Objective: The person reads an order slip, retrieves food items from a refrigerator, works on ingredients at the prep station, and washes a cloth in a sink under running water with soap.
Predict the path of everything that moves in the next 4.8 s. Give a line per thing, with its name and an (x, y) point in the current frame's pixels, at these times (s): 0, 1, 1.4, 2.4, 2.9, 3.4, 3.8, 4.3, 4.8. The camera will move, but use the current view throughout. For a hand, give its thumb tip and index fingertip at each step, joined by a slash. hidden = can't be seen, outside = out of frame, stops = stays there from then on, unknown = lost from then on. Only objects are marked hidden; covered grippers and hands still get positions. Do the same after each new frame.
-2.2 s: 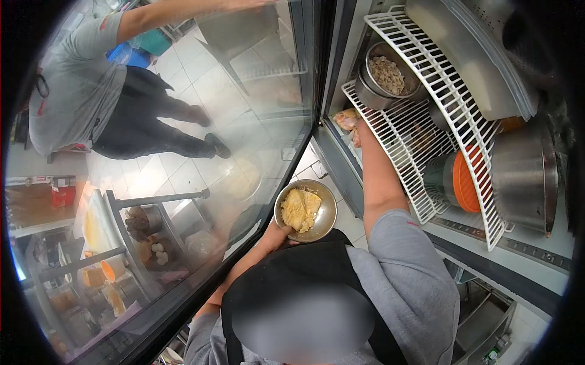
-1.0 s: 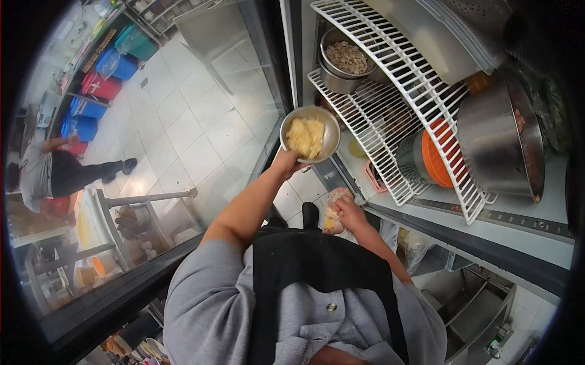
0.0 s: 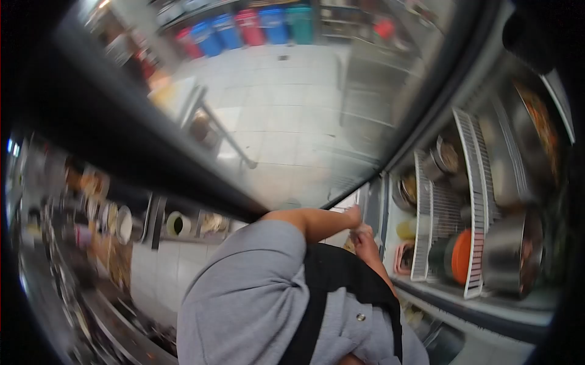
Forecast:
plastic bag of raw meat: (355, 239) (279, 258) (248, 263) (291, 238) (302, 173) hidden hidden hidden hidden
glass refrigerator door: (274, 109) (274, 109) (347, 144) (250, 86) stops
left hand: (355, 219)/(354, 207) (226, 304)/(227, 303) (223, 310)/(222, 309) (216, 269)/(216, 267) (218, 176)/(221, 175) (211, 92)/(212, 102) (214, 62)/(216, 67) (199, 55)/(200, 56) (179, 71)/(180, 73)
right hand: (356, 237)/(355, 234) (307, 271)/(315, 273) (246, 252)/(249, 253) (296, 220)/(302, 221) (299, 167)/(305, 170) (309, 122)/(313, 125) (305, 86)/(308, 88) (269, 58)/(273, 59) (231, 63)/(233, 63)

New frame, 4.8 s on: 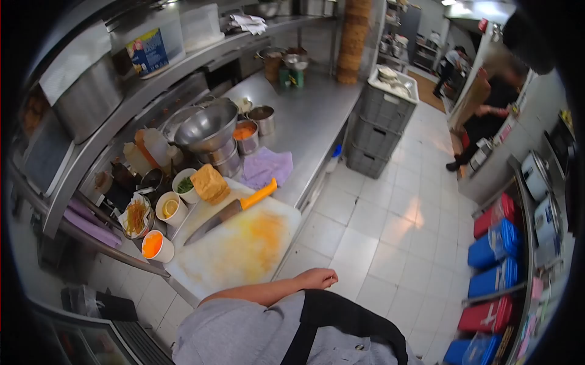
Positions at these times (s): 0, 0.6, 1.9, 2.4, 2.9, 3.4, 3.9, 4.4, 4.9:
plastic bag of raw meat: hidden hidden (374, 107) (368, 101) (373, 89) (352, 70) (330, 91) (325, 75) (320, 72)
small steel mixing bowl: hidden (318, 3) (261, 8) outside (344, 52) (338, 90) (335, 91) (325, 76) (320, 74)
left hand: (334, 279)/(335, 277) (359, 128)/(360, 121) (261, 7)/(253, 1) outside (343, 65)/(342, 60) (342, 100)/(340, 97) (339, 99)/(338, 96) (333, 81)/(329, 74) (321, 112)/(321, 107)
right hand: (385, 330)/(387, 332) (404, 233)/(405, 235) (379, 99)/(380, 99) (375, 92)/(374, 90) (379, 80)/(379, 78) (359, 62)/(359, 59) (337, 86)/(334, 86) (359, 86)/(357, 85) (348, 93)/(347, 93)

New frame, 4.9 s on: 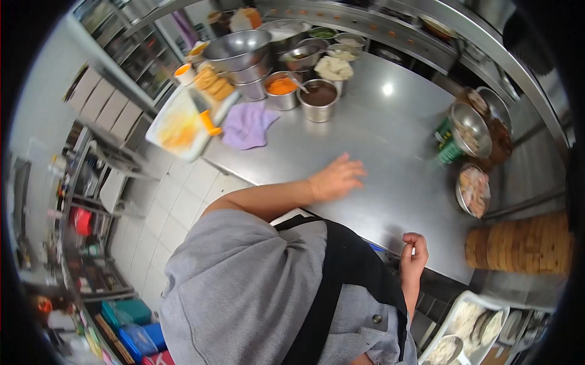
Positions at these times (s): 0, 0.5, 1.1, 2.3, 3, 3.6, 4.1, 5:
fried tofu block: hidden (206, 78) (206, 78) (206, 78) (209, 73) (198, 65) (187, 69) (205, 88)
left hand: (348, 184)/(358, 182) (266, 141)/(260, 123) (199, 176)/(201, 174) (195, 92)/(188, 78) (211, 80)/(207, 64) (199, 62)/(205, 56) (191, 63)/(197, 59) (212, 80)/(204, 69)
right hand: (410, 241)/(407, 237) (307, 193)/(302, 189) (250, 127)/(255, 121) (252, 153)/(252, 145) stops

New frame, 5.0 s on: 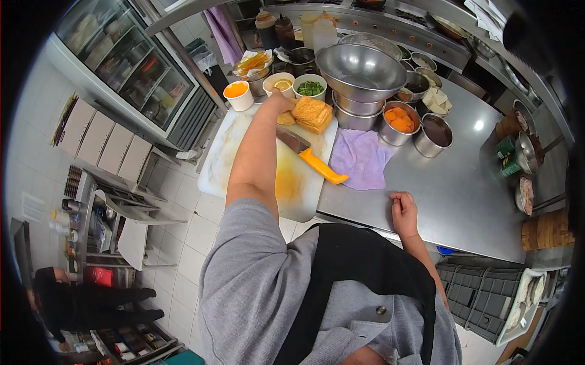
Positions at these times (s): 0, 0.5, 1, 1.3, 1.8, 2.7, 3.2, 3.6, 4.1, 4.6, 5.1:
purple cleaning cloth: (361, 159) (361, 159) (361, 159) (361, 159) (361, 159) (361, 152) (359, 162) (352, 165) (349, 173) (355, 200) (489, 232)
orange-handled chef's knife: (304, 151) (304, 151) (304, 151) (304, 151) (304, 151) (304, 151) (302, 148) (289, 173) (285, 177) (289, 177) (288, 156)
fried tofu block: (312, 112) (317, 111) (307, 96) (297, 107) (291, 106) stops
left hand: (295, 104)/(273, 88) (330, 119)/(305, 84) (308, 95)/(287, 65) (301, 103)/(280, 74) (303, 81)/(279, 63) (374, 173)/(376, 162) (332, 191)/(333, 172) (314, 217)/(310, 210) (299, 196)/(297, 189) (330, 203)/(326, 196) (326, 160)/(318, 159)
right hand: (397, 199)/(394, 196) (397, 199)/(394, 196) (397, 199)/(394, 196) (397, 199)/(394, 196) (396, 199)/(393, 195) (391, 202)/(389, 197) (360, 170)/(360, 148) (358, 161)/(358, 149) (338, 182)/(337, 163) (343, 220)/(339, 204) (482, 228)/(491, 224)

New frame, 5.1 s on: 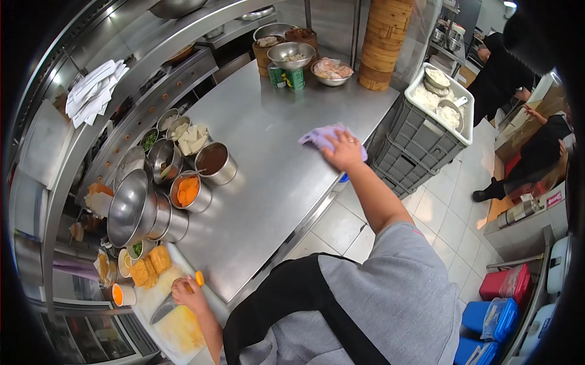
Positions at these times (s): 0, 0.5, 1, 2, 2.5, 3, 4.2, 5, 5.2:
purple cleaning cloth: (332, 141) (347, 115) (347, 115) (247, 237) (237, 355) (206, 301) (227, 253) stops
left hand: (189, 276)/(187, 280) (198, 297)/(182, 307) (209, 299)/(194, 297) (270, 341)/(256, 337) (231, 350)/(238, 335) (241, 334)/(238, 308) unknown
right hand: (324, 148)/(327, 133) (332, 115)/(342, 102) (332, 116)/(342, 103) (244, 255)/(232, 238) outside (194, 298)/(188, 293) (226, 261)/(220, 248) stops

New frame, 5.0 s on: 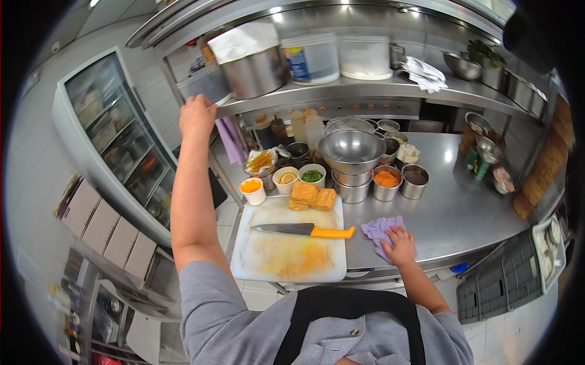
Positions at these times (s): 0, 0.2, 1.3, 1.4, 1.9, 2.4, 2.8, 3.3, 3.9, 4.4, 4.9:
purple cleaning cloth: (385, 236) (386, 235) (388, 236) (389, 235) (375, 241) (368, 237) (370, 239) (382, 246) (281, 286) (184, 327) (156, 285)
left hand: (213, 104)/(206, 103) (258, 66)/(251, 61) (380, 72)/(382, 47) (378, 130)/(380, 118) (342, 269)/(347, 262) (344, 275)/(349, 268) (380, 256)/(380, 239) (378, 270)/(390, 253) (249, 276)/(275, 268) (167, 319)/(182, 315) (150, 283)/(158, 283)
right hand: (384, 241)/(388, 230) (384, 240)/(388, 230) (384, 239)/(387, 228) (383, 239)/(388, 225) (358, 252)/(369, 230) (347, 251)/(355, 228) (376, 265)/(378, 248) (408, 309)/(405, 304) (327, 302)/(316, 298) (184, 320)/(188, 315) (156, 269)/(158, 264)

